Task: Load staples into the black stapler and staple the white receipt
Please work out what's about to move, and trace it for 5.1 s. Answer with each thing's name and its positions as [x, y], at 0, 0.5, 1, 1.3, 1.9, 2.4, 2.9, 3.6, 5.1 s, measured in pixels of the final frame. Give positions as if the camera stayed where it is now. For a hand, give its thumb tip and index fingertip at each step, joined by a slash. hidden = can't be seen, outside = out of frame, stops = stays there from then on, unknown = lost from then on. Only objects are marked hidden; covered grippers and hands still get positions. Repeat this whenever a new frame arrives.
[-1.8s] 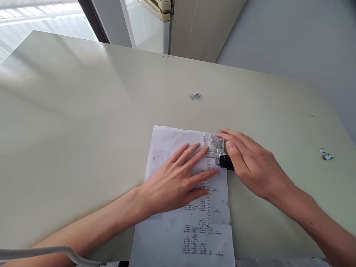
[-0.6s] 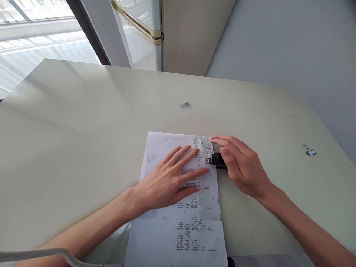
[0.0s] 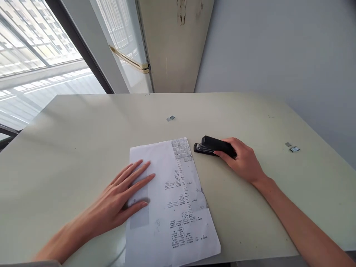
black stapler with orange button: [216, 148] [235, 137] [237, 133] [236, 133] [183, 151] [180, 154] [178, 154] [175, 167] [182, 151]
white printed receipt: [168, 200] [219, 181] [253, 150] [249, 153] stops
left hand: [144, 200]/[154, 176] [199, 173]/[207, 154] [231, 142]/[236, 138] [218, 163]/[225, 147] [156, 143]/[160, 145] [148, 141]/[152, 143] [124, 132]/[137, 134] [143, 141]/[149, 139] [152, 147]/[152, 133]
right hand: [216, 152]/[219, 146] [242, 132]/[238, 141] [245, 130]/[239, 138] [244, 132]/[239, 137] [183, 153]/[184, 149] [196, 142]/[191, 143] [195, 146]/[189, 147] [180, 160]/[175, 162] [185, 151]/[187, 143]

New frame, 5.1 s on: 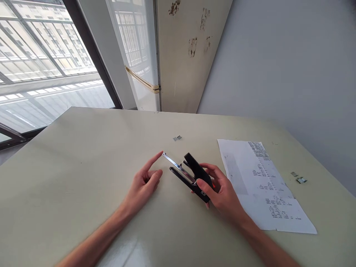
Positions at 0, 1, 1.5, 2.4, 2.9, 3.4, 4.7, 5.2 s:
black stapler with orange button: [193, 177] [189, 179] [191, 173] [168, 139] stops
white printed receipt: [259, 182] [259, 182] [259, 182] [259, 182] [259, 182] [259, 182] [242, 190] [209, 224]
short silver staple strip: hidden hidden hidden [153, 193] [243, 191] [312, 189] [311, 191] [311, 191]
left hand: [164, 170]/[162, 154] [164, 177]/[171, 167] [162, 172]/[166, 172] [153, 166]/[168, 166] [162, 166]/[175, 168] [158, 152]/[165, 145] [165, 155]/[169, 155] [173, 194]/[175, 172]
right hand: [198, 179]/[197, 167] [194, 184]/[194, 172] [196, 178]/[199, 170] [151, 200]/[145, 189] [259, 188]/[263, 177] [309, 190]/[315, 187] [264, 221]/[261, 196] [227, 231]/[220, 203]

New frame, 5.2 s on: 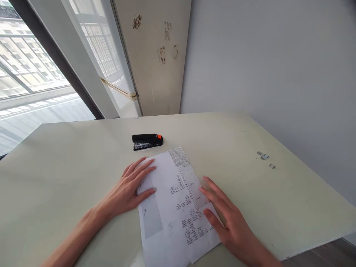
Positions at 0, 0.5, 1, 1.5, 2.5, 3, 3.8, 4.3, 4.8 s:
black stapler with orange button: [147, 141] [147, 141] [147, 141] [148, 143] [191, 161] [188, 161] [188, 162] [189, 162] [191, 161]
white printed receipt: [175, 204] [149, 211] [134, 203] stops
left hand: [154, 191]/[155, 171] [138, 190]/[142, 169] [135, 178]/[137, 163] [134, 178]/[136, 162] [128, 168]/[125, 158] [128, 167]/[125, 158] [127, 168]/[125, 159] [161, 139]/[158, 137] [164, 136]/[163, 142]
right hand: [205, 213]/[198, 190] [179, 158]/[176, 150] [154, 148]/[156, 136] [153, 145]/[153, 142] [195, 163]/[195, 160] [202, 155]/[195, 159] [201, 156]/[196, 158] stops

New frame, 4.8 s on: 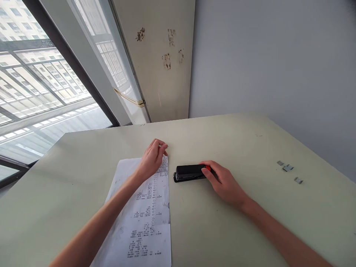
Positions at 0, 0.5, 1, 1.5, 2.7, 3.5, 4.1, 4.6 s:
black stapler with orange button: [194, 173] [194, 174] [194, 173] [195, 173] [203, 177] stops
left hand: [165, 145]/[165, 151] [164, 174]/[160, 184] [167, 179]/[164, 181] [180, 179]/[177, 175] [166, 183]/[164, 177] [161, 176]/[161, 177] [170, 182]/[173, 179] [171, 181]/[174, 178]
right hand: [203, 169]/[199, 170] [207, 167]/[198, 169] [210, 164]/[202, 163] [203, 172]/[200, 166] [206, 178]/[207, 173] stops

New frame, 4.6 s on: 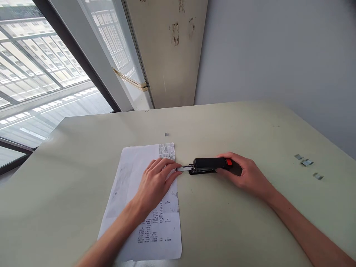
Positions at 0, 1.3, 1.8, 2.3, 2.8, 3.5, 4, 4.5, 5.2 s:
black stapler with orange button: [214, 165] [214, 165] [214, 165] [214, 165] [214, 174] [209, 183] [207, 179] [206, 176] [208, 176]
white printed receipt: [144, 198] [144, 198] [144, 198] [144, 198] [144, 198] [144, 198] [144, 198] [146, 205] [157, 219]
left hand: [179, 171]/[182, 167] [181, 170]/[181, 168] [181, 169]/[184, 167] [182, 172]/[183, 164] [186, 193]/[186, 191] [192, 192]/[191, 184] [164, 153]/[160, 146] [157, 148]/[152, 149] [165, 156]/[165, 152]
right hand: [218, 169]/[216, 163] [218, 168]/[217, 163] [218, 168]/[217, 163] [218, 168]/[217, 163] [218, 175]/[215, 168] [213, 186]/[209, 179] [211, 182]/[207, 175] [210, 181]/[207, 173] [207, 181]/[207, 173]

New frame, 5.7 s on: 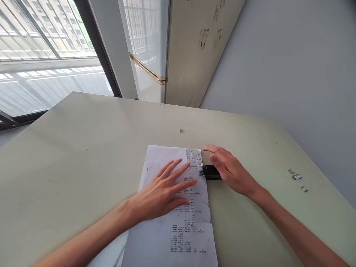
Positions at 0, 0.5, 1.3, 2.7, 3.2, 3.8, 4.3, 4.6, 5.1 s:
black stapler with orange button: [213, 172] [206, 173] [206, 174] [211, 174] [213, 170] [213, 170] [213, 170] [213, 170] [240, 154]
left hand: [188, 203]/[197, 184] [192, 211]/[199, 189] [193, 210]/[200, 189] [186, 205]/[194, 186] [163, 184]/[174, 169] [168, 172]/[177, 158] [173, 167]/[180, 153] [163, 171]/[173, 154] [195, 171]/[205, 154]
right hand: [211, 157]/[202, 151] [200, 158]/[194, 151] [197, 158]/[194, 152] [215, 172]/[204, 163] [211, 144]/[205, 138] [219, 144]/[211, 136] [265, 159]/[262, 152] [252, 164]/[249, 152] [253, 159]/[250, 153]

